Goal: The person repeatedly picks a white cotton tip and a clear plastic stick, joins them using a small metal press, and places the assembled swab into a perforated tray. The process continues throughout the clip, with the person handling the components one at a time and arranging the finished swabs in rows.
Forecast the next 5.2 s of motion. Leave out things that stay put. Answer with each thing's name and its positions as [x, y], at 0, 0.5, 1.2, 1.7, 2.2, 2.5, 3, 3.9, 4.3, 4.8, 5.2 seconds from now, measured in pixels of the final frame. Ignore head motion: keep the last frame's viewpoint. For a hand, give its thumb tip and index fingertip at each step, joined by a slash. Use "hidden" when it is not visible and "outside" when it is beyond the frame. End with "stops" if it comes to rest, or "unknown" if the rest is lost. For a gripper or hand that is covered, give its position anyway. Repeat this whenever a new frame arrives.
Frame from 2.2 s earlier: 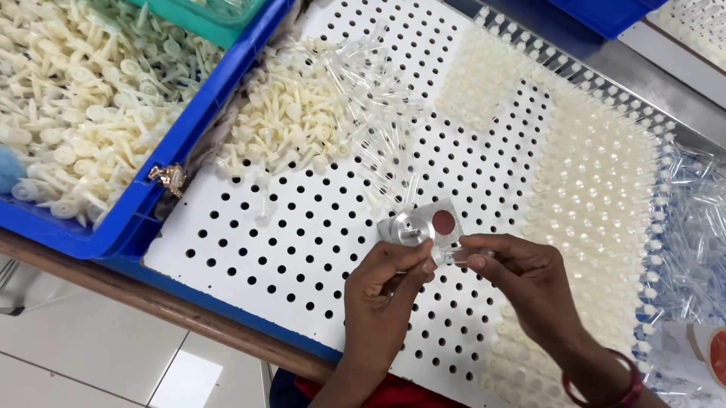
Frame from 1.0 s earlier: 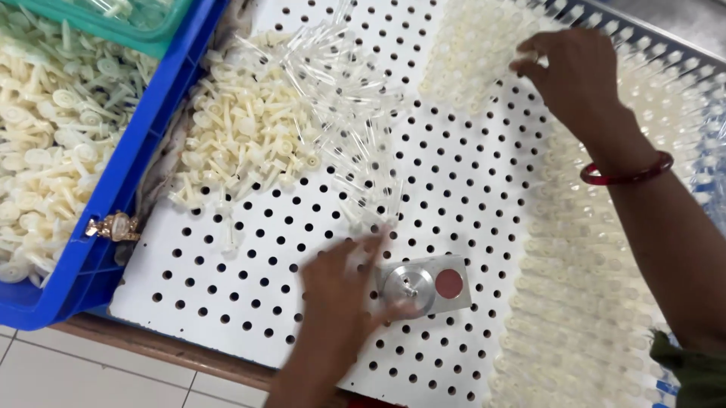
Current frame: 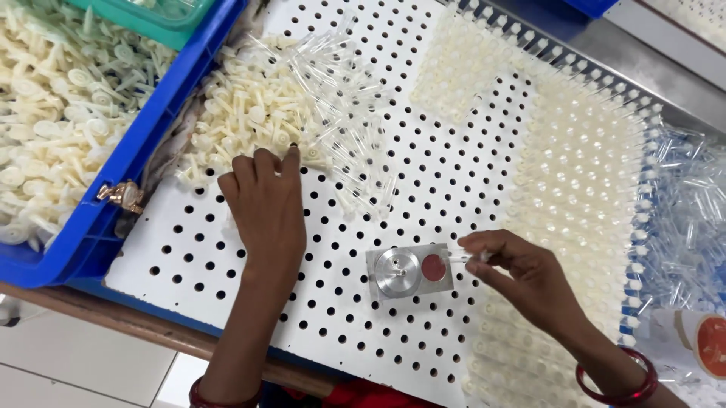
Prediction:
clear plastic tube: [465, 256] [447, 262] [439, 265] [448, 243] hidden hidden hidden hidden hidden hidden hidden
white plastic tip: hidden [384, 289] [417, 266] [434, 249] hidden hidden hidden hidden hidden hidden hidden
clear plastic tube: hidden hidden hidden hidden hidden [405, 194] [436, 263] [466, 237] [500, 100] hidden hidden
white plastic tip: hidden hidden hidden hidden hidden [303, 192] [343, 279] [445, 251] [489, 105] hidden hidden
clear plastic tube: hidden hidden hidden hidden hidden hidden hidden hidden hidden [434, 186] [483, 237]
white plastic tip: hidden hidden hidden hidden hidden hidden hidden hidden [356, 192] [351, 224] [348, 250]
left hand: [284, 183]/[291, 147] [376, 302]/[378, 288] [413, 276]/[421, 263] [420, 268]/[431, 251] [313, 188]/[303, 156] [308, 202]/[300, 187] [336, 293]/[337, 282] [421, 278]/[436, 248] [347, 229]/[356, 197] [331, 263]/[331, 249] [337, 311]/[347, 275]
right hand: [472, 269]/[465, 249] [457, 283]/[447, 256] [452, 275]/[445, 259] [459, 243]/[447, 236] [493, 98]/[499, 76] [437, 208]/[411, 191] [444, 279]/[438, 254] [471, 237]/[468, 235] [496, 108]/[504, 100] [451, 204]/[437, 191] [479, 247]/[484, 233]

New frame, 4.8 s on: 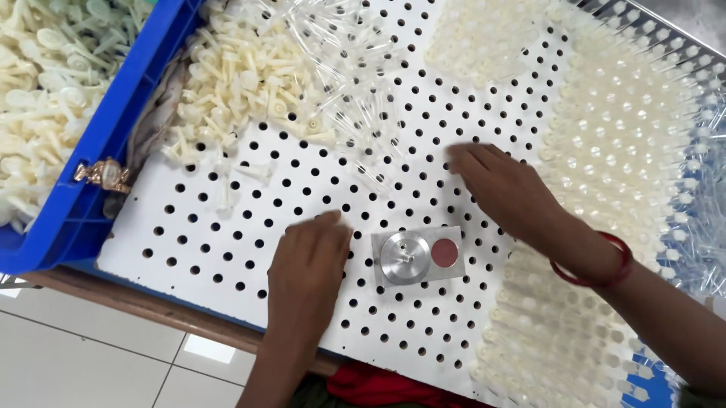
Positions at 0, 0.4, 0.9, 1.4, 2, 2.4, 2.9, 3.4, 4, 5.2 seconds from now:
clear plastic tube: [451, 162] [502, 217] [461, 240] [456, 270] [497, 145] hidden hidden hidden hidden hidden
white plastic tip: [363, 203] [359, 231] [354, 266] [423, 285] [479, 149] hidden hidden hidden hidden hidden
clear plastic tube: hidden hidden hidden hidden hidden hidden [467, 177] [446, 245] [460, 267] outside
white plastic tip: hidden hidden hidden hidden hidden [269, 149] [315, 202] [362, 256] [433, 271] hidden
left hand: [342, 244]/[342, 229] [348, 292]/[358, 256] [336, 301]/[351, 269] [415, 302]/[414, 271] [338, 226]/[340, 198] [272, 195]/[275, 156] [307, 203]/[304, 192] [349, 285]/[361, 261] [418, 276]/[429, 261] [305, 203]/[302, 174]
right hand: [470, 181]/[455, 168] [498, 227]/[504, 213] [466, 256]/[461, 230] [472, 277]/[461, 257] [511, 151]/[512, 142] [476, 101]/[488, 73] [463, 188]/[460, 145] [454, 266]/[445, 240] [468, 279]/[467, 254] outside

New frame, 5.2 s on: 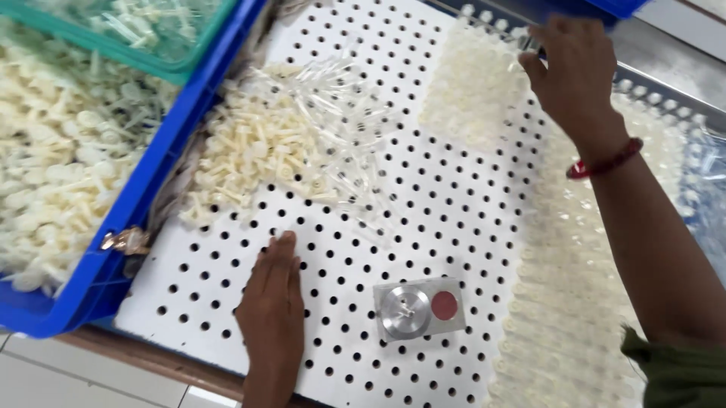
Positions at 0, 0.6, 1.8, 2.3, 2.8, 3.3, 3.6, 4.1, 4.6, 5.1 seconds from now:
bunch of clear plastic tubes: [346, 136] [344, 150] [378, 180] [369, 171] stops
clear plastic tube: hidden hidden hidden [455, 285] [441, 300] [430, 306] [533, 132] [545, 58] hidden hidden
white plastic tip: hidden hidden hidden hidden [394, 334] [406, 313] [521, 134] hidden hidden hidden
clear plastic tube: hidden hidden hidden hidden hidden hidden hidden hidden [445, 177] [437, 299]
white plastic tip: hidden hidden hidden hidden hidden hidden hidden hidden [313, 255] [307, 309]
left hand: [292, 262]/[288, 234] [298, 262]/[292, 246] [303, 264]/[294, 245] [299, 321]/[303, 300] [385, 351]/[388, 330] [401, 329]/[407, 305] [332, 262]/[317, 228] [312, 213]/[305, 194] [317, 263]/[298, 255] [301, 339]/[306, 319]
right hand: [527, 58]/[534, 40] [306, 110]/[314, 91] [369, 119]/[362, 103] [465, 301]/[456, 275] [454, 320]/[450, 289] [441, 311]/[431, 295] [527, 143]/[537, 135] [541, 74]/[549, 66] [454, 195]/[457, 181] [448, 316]/[438, 291]

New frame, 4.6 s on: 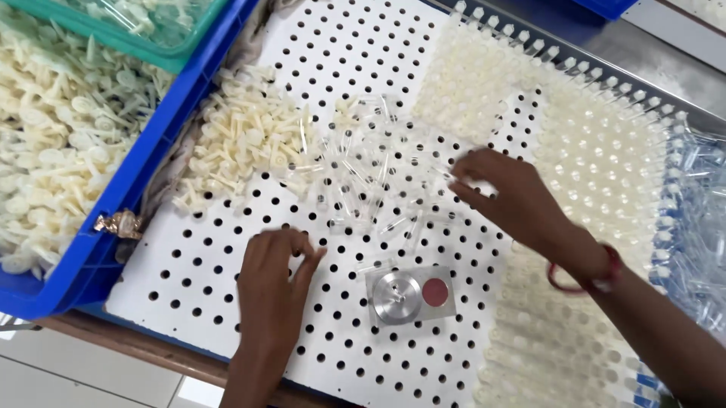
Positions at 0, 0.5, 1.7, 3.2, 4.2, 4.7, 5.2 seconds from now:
clear plastic tube: [445, 172] [436, 289] [556, 86] hidden hidden hidden hidden
white plastic tip: [315, 244] [308, 297] [543, 88] hidden hidden hidden hidden
clear plastic tube: hidden hidden hidden [445, 286] [521, 82] hidden hidden
white plastic tip: hidden hidden hidden [386, 313] [509, 87] hidden hidden
clear plastic tube: hidden hidden hidden hidden hidden [436, 165] [441, 284]
white plastic tip: hidden hidden hidden hidden hidden [249, 234] [325, 282]
left hand: [319, 252]/[301, 244] [302, 327]/[308, 308] [316, 217]/[311, 195] [374, 331]/[378, 313] [263, 232]/[234, 204] [258, 252]/[246, 229] [293, 329]/[305, 296]
right hand: [454, 189]/[456, 176] [446, 305]/[437, 280] [560, 100]/[568, 93] [454, 306]/[449, 279] [522, 85]/[532, 78] [440, 174]/[434, 163] [448, 301]/[443, 274]

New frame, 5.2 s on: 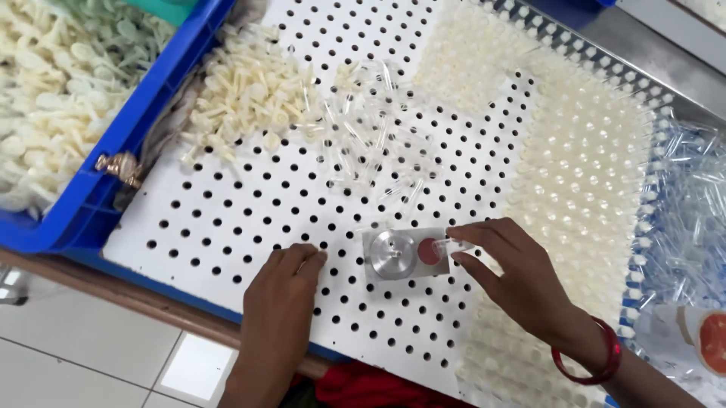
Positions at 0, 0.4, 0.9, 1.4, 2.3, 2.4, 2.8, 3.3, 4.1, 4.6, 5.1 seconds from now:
clear plastic tube: [451, 245] [453, 247] [445, 280] [534, 116] hidden hidden hidden hidden hidden hidden hidden
white plastic tip: [341, 234] [399, 276] [423, 276] [521, 119] hidden hidden hidden hidden hidden hidden hidden
clear plastic tube: hidden hidden hidden hidden [486, 199] [480, 228] [446, 245] [446, 283] hidden hidden hidden
white plastic tip: hidden hidden hidden hidden hidden hidden [364, 274] [423, 284] hidden hidden hidden
clear plastic tube: hidden hidden hidden hidden hidden hidden hidden hidden hidden [461, 190] [443, 248]
white plastic tip: hidden hidden hidden hidden hidden hidden hidden hidden hidden [308, 223] [364, 267]
left hand: [306, 281]/[319, 249] [388, 294]/[395, 277] [412, 287]/[419, 267] [320, 192]/[287, 154] [301, 244]/[304, 226] [302, 263]/[308, 240] [347, 299]/[356, 278] [411, 287]/[419, 268] [286, 148]/[274, 116] [319, 234]/[294, 221] [356, 286]/[362, 275]
right hand: [458, 262]/[454, 235] [458, 266]/[456, 240] [445, 290]/[454, 268] [533, 124]/[545, 114] [484, 207]/[488, 199] [491, 236]/[484, 218] [456, 272]/[441, 240] [456, 291]/[460, 267] [545, 63]/[571, 42] [477, 197]/[478, 187] [457, 259]/[445, 237]

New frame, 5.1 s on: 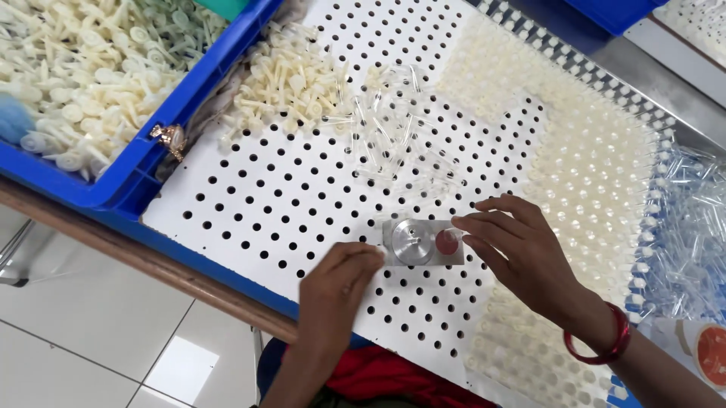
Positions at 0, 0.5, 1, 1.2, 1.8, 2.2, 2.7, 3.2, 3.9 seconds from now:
clear plastic tube: [456, 236] [472, 245] [463, 246] [460, 253] [549, 90] hidden hidden hidden hidden
white plastic tip: [381, 252] [426, 264] [440, 247] [442, 252] [537, 94] hidden hidden hidden hidden
clear plastic tube: hidden hidden hidden hidden hidden hidden [478, 235] [473, 242] [459, 241]
white plastic tip: hidden hidden hidden hidden hidden [310, 119] [358, 233] [413, 259] [442, 245]
left hand: [373, 270]/[379, 260] [418, 274]/[420, 261] [433, 258]/[440, 243] [429, 247]/[437, 237] [335, 145]/[326, 101] [311, 145]/[321, 110] [338, 251]/[348, 229] [402, 273]/[408, 258] [435, 259]/[442, 239]
right hand: [469, 247]/[458, 226] [473, 257]/[470, 236] [470, 251]/[463, 238] [468, 252]/[472, 235] [539, 96]/[550, 91] [485, 122]/[486, 109] [486, 246]/[479, 227] [478, 260]/[476, 233] [464, 242]/[450, 238]

